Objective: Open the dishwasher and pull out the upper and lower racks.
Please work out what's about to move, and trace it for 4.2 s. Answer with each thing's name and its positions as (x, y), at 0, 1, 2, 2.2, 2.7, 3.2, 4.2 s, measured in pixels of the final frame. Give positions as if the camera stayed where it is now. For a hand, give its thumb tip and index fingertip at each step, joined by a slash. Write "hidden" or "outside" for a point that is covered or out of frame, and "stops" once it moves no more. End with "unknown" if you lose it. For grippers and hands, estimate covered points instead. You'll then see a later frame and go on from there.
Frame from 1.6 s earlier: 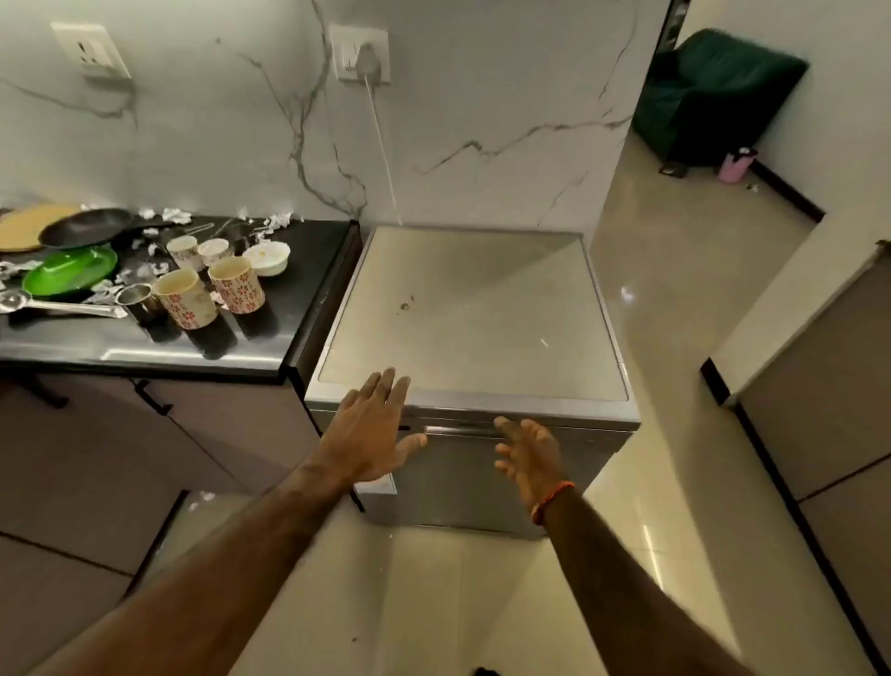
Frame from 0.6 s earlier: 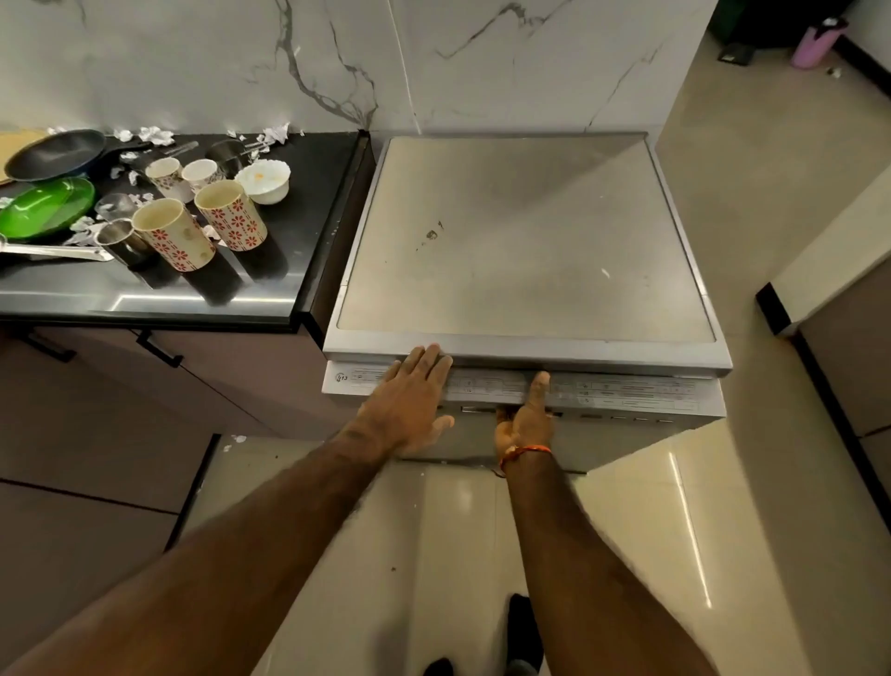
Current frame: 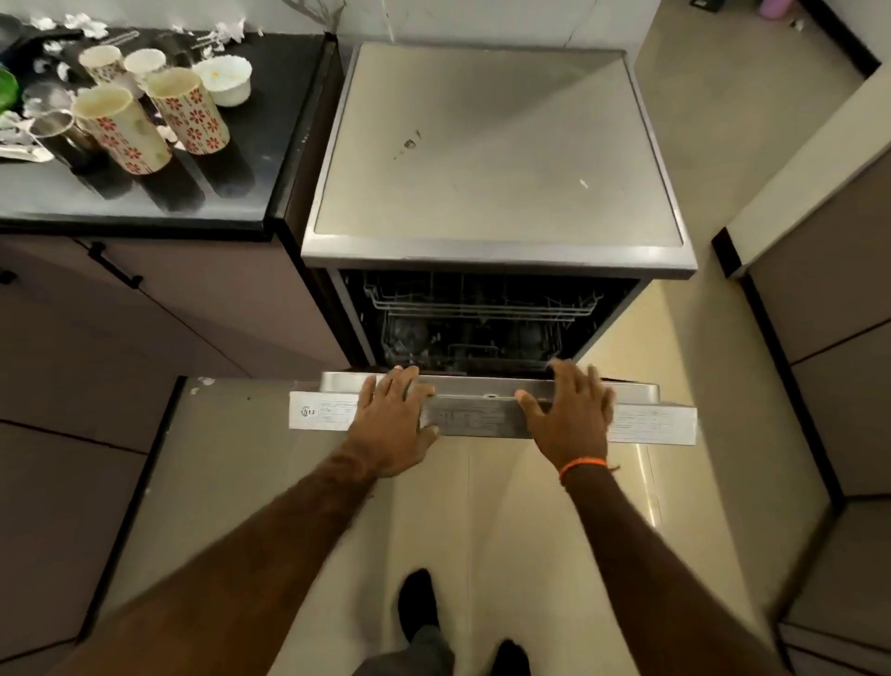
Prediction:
silver dishwasher door: (490, 401) (464, 484) (466, 492) stops
wire dishwasher rack with plate tines: (466, 348) (466, 348) (466, 348) (466, 348) (469, 356) (472, 418) (466, 457)
left hand: (438, 429)/(432, 386) (428, 631)/(429, 605) (446, 437)/(437, 403) (437, 388)/(432, 356) (419, 393)/(426, 380) (422, 523)/(421, 492) (437, 468)/(430, 427)
right hand: (524, 393)/(554, 365) (507, 637)/(499, 615) (519, 430)/(512, 404) (516, 387)/(511, 360) (515, 395)/(510, 392) (526, 507)/(516, 501) (525, 459)/(521, 429)

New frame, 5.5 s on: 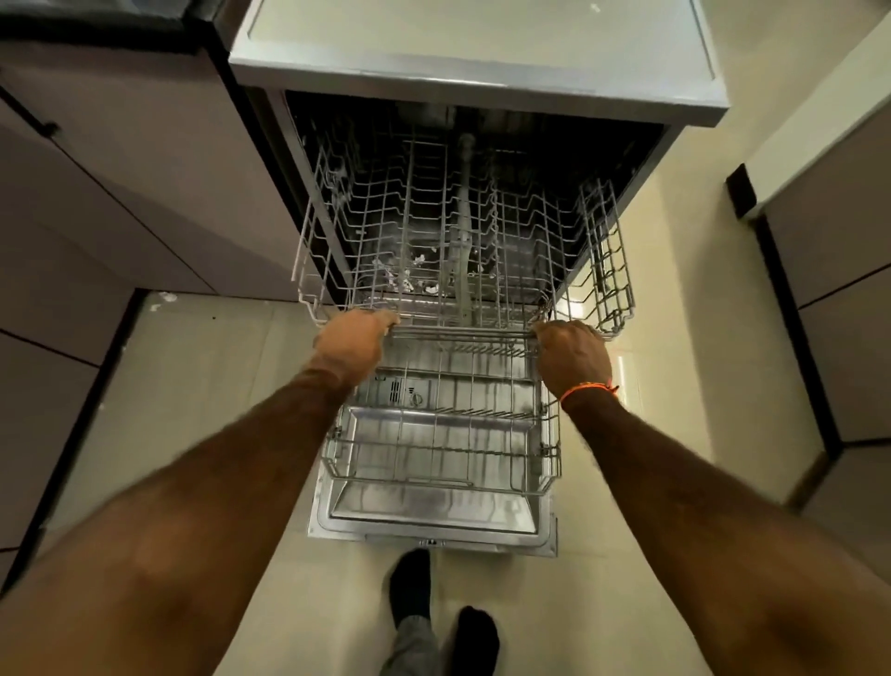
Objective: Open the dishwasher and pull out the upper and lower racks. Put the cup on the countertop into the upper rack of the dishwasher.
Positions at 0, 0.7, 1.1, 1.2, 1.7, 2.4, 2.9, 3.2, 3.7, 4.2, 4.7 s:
wire dishwasher rack with spray arm: (464, 244) (452, 313) (451, 305) stops
tall cream mug with red flowers: hidden hidden outside outside outside outside outside outside outside (166, 146) (311, 353)
left hand: (374, 328)/(389, 322) (354, 458)/(366, 437) (322, 484)/(323, 423) (275, 490)/(272, 418) outside outside outside outside outside (137, 104)/(182, 84) (333, 309)/(323, 342)
right hand: (558, 350)/(537, 329) (545, 493)/(522, 463) (493, 485)/(477, 451) (465, 484)/(442, 463) (93, 317)/(105, 296) outside outside outside outside (119, 146)/(209, 181) (288, 329)/(350, 365)

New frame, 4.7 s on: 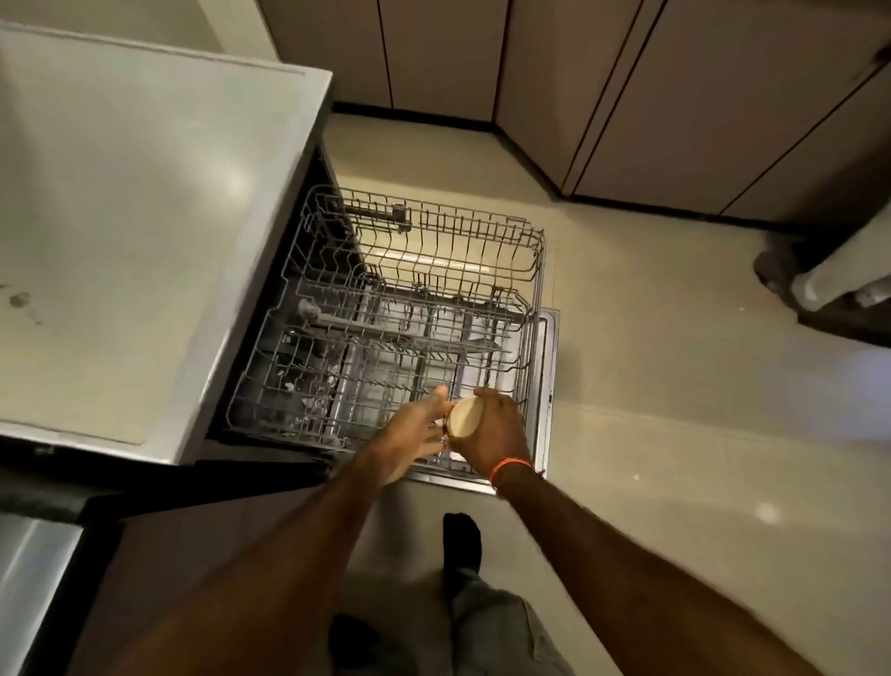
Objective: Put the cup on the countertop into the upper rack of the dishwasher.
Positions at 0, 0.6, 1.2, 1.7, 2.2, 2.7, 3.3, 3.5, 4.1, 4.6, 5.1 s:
tall cream mug with red flowers: outside outside outside outside outside outside (383, 388) (384, 395) (396, 421) stops
left hand: (446, 389)/(462, 408) (439, 388)/(447, 404) (184, 456)/(170, 420) outside outside outside (338, 387)/(339, 365) (359, 376)/(374, 391) (368, 368)/(375, 380) (354, 359)/(366, 374) (176, 455)/(163, 430)
right hand: (445, 441)/(476, 393) (457, 461)/(481, 410) (283, 434)/(274, 406) outside outside outside (384, 425)/(409, 361) (373, 431)/(407, 367) (377, 441)/(405, 399) (395, 419)/(404, 381) (247, 436)/(231, 409)

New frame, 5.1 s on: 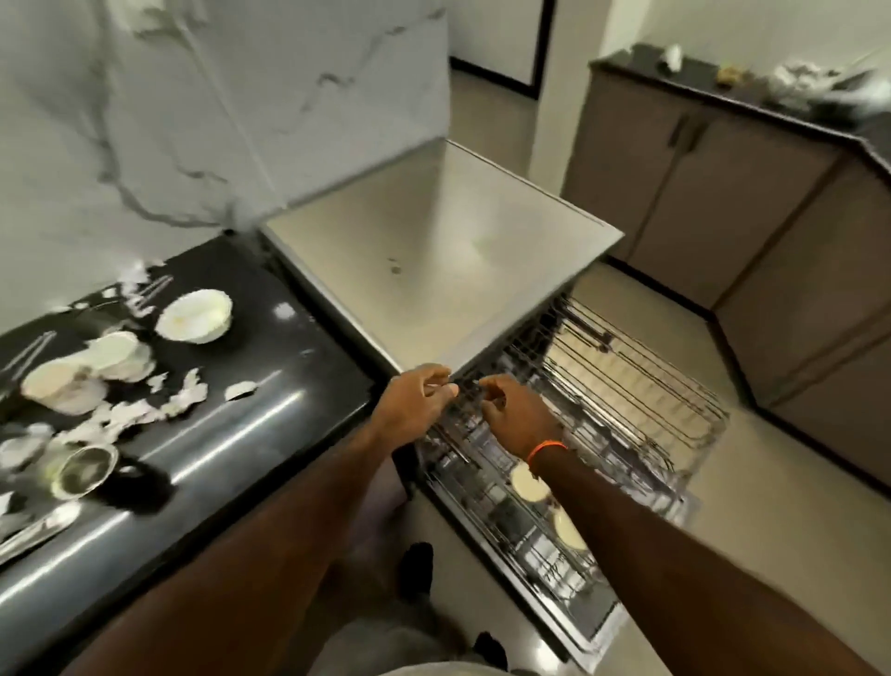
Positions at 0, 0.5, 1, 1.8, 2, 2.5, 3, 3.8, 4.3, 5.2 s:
small white patterned cup: (63, 386) (63, 386) (60, 381) (113, 388) (212, 365) (484, 370) (506, 427) (497, 450) stops
left hand: (456, 388)/(450, 372) (206, 372)/(188, 354) (65, 388)/(25, 364) (97, 384)/(67, 365) (182, 374)/(179, 353) (460, 376)/(454, 364) (498, 399)/(506, 412) (497, 399)/(493, 420) (500, 397)/(496, 401) (127, 357)/(115, 336)
right hand: (483, 405)/(481, 385) (279, 371)/(267, 356) (117, 371)/(103, 353) (122, 413)/(116, 363) (208, 397)/(213, 346) (471, 386)/(493, 355) (494, 442)/(514, 411) (503, 454)/(518, 420) (514, 412)/(518, 396) (195, 365)/(185, 345)

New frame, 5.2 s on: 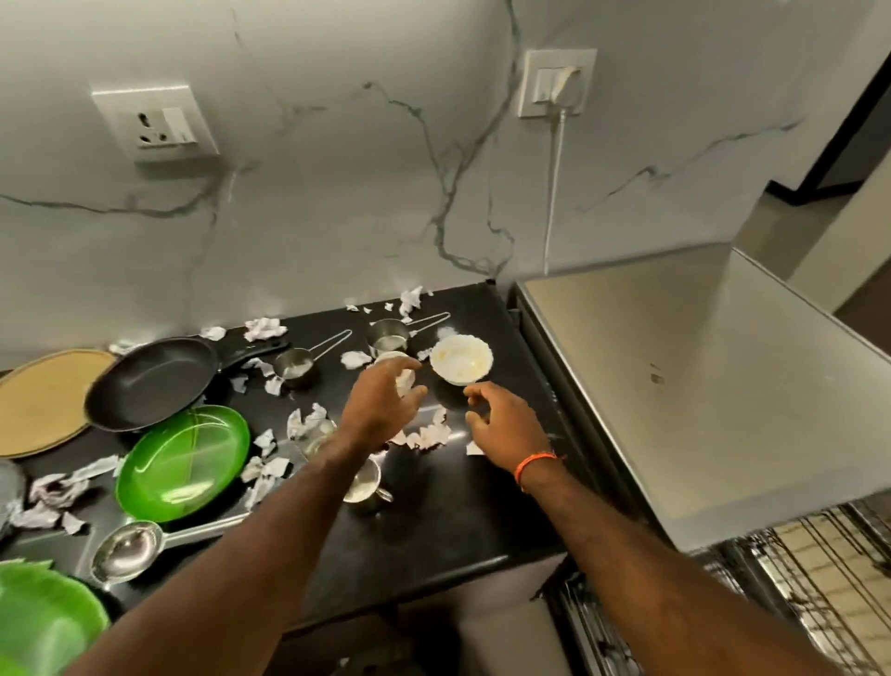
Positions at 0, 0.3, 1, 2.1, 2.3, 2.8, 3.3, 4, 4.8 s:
small white patterned cup: (398, 371) (395, 372) (479, 395) outside outside outside outside outside hidden
left hand: (424, 392)/(419, 368) (405, 387)/(393, 348) (474, 404)/(475, 380) outside outside outside outside outside (597, 460)/(588, 427)
right hand: (470, 419)/(465, 395) (424, 399)/(417, 365) (472, 428)/(490, 384) outside outside outside outside outside (622, 483)/(624, 455)

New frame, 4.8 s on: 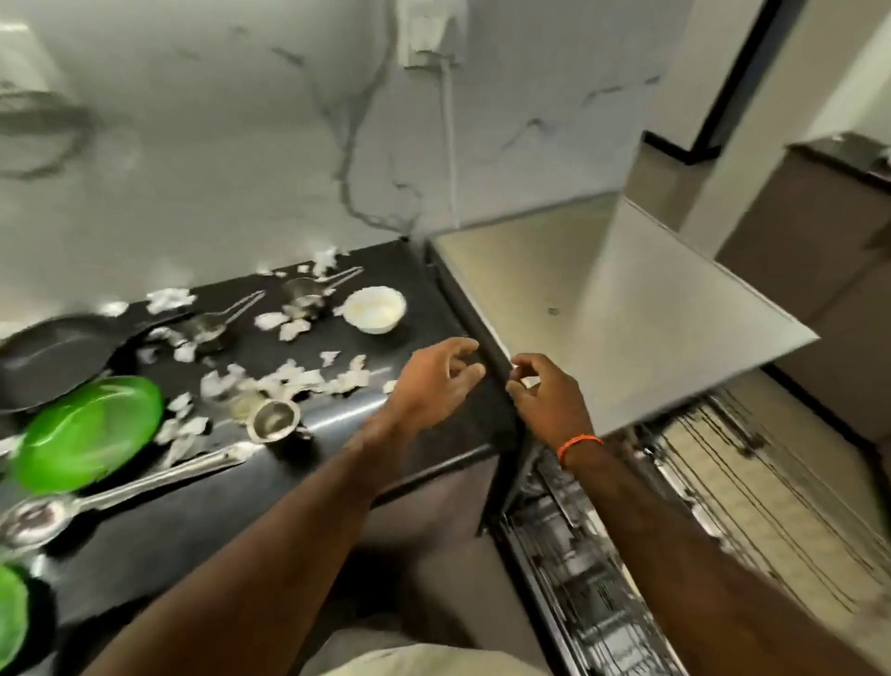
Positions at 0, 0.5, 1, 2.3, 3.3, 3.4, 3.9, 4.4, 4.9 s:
small steel cup with handle: (276, 422) (249, 416) (303, 399) (706, 524) (688, 520) (686, 521) (674, 522) (674, 528) (682, 525)
left hand: (483, 369)/(478, 344) (253, 385)/(255, 359) (306, 371)/(315, 369) (693, 491)/(692, 500) (678, 494)/(672, 505) (678, 495)/(673, 506) (677, 493)/(663, 502) (676, 493)/(659, 512) (684, 483)/(671, 501)
right hand: (509, 389)/(511, 366) (260, 452)/(273, 396) (305, 432)/(321, 375) (676, 526)/(711, 522) (668, 525)/(698, 521) (665, 525)/(696, 519) (667, 541)/(694, 536) (674, 543)/(687, 531) (690, 552)/(708, 545)

